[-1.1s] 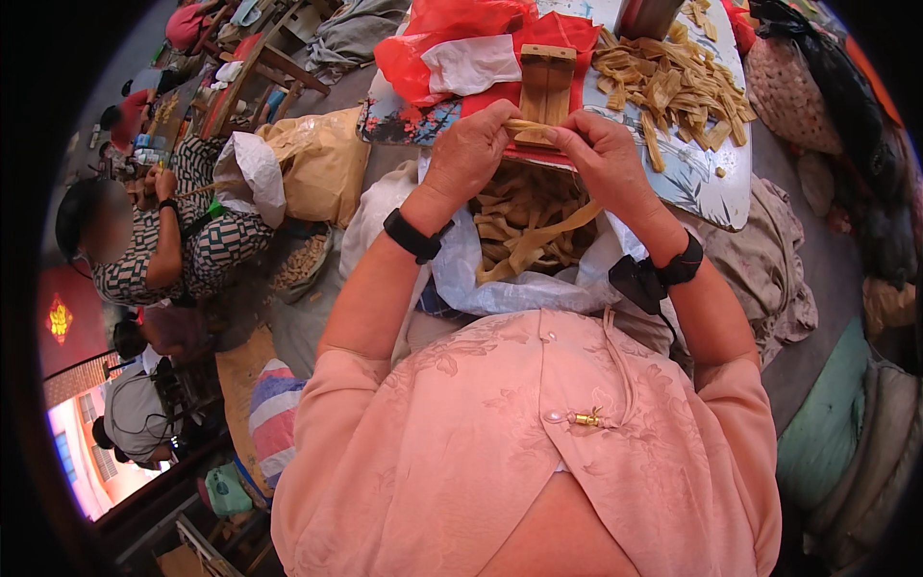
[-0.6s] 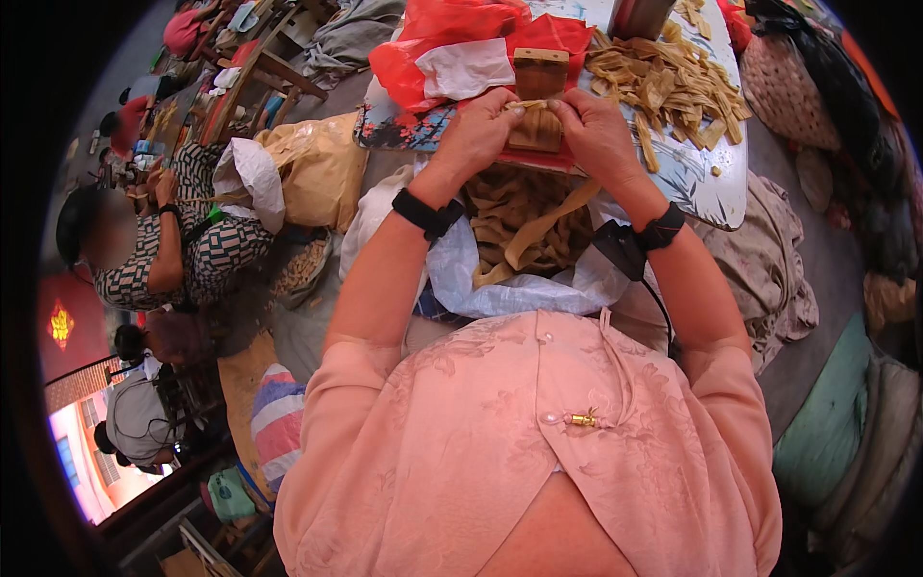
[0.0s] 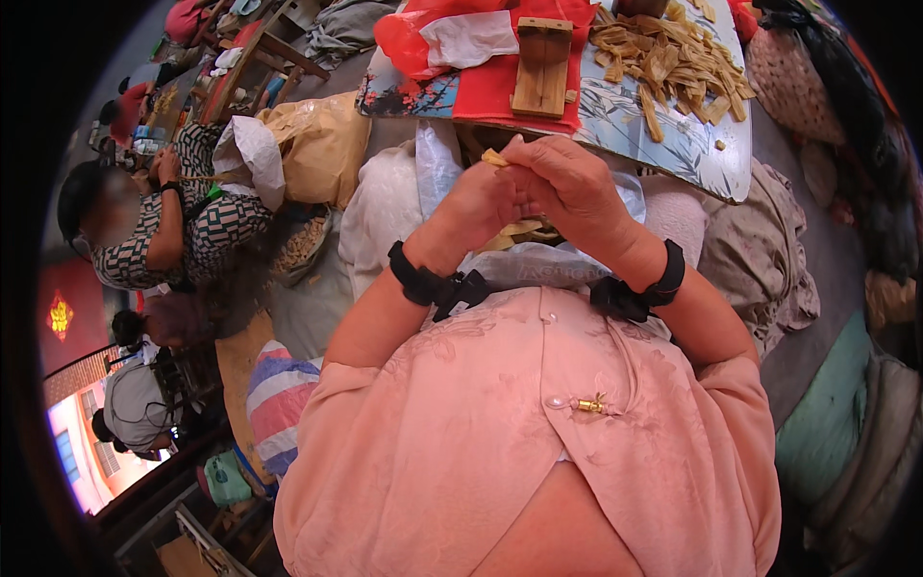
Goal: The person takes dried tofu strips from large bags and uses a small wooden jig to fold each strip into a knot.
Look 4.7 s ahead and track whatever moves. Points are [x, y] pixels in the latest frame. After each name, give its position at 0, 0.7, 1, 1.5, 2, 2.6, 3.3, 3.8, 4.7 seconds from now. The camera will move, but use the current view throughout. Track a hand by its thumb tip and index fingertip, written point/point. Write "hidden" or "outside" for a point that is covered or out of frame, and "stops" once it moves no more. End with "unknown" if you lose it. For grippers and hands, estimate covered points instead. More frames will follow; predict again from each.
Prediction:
long dried tofu strip: [495, 159] [529, 154] [537, 148] [526, 142] [541, 115] [540, 136] [538, 97] [548, 92] [540, 146]
left hand: [521, 144]/[548, 163] [535, 155]/[554, 167] [512, 152]/[520, 128] [515, 148]/[527, 138] [526, 131]/[530, 117] [529, 145]/[540, 111] [521, 93]/[530, 93] [516, 80]/[506, 80] [548, 169]/[563, 172]
right hand: [520, 173]/[517, 156] [529, 151]/[528, 143] [540, 132]/[540, 137] [535, 157]/[542, 148] [547, 132]/[544, 135] [558, 131]/[565, 142] [557, 98]/[565, 115] [565, 85]/[571, 95] [540, 137]/[541, 141]

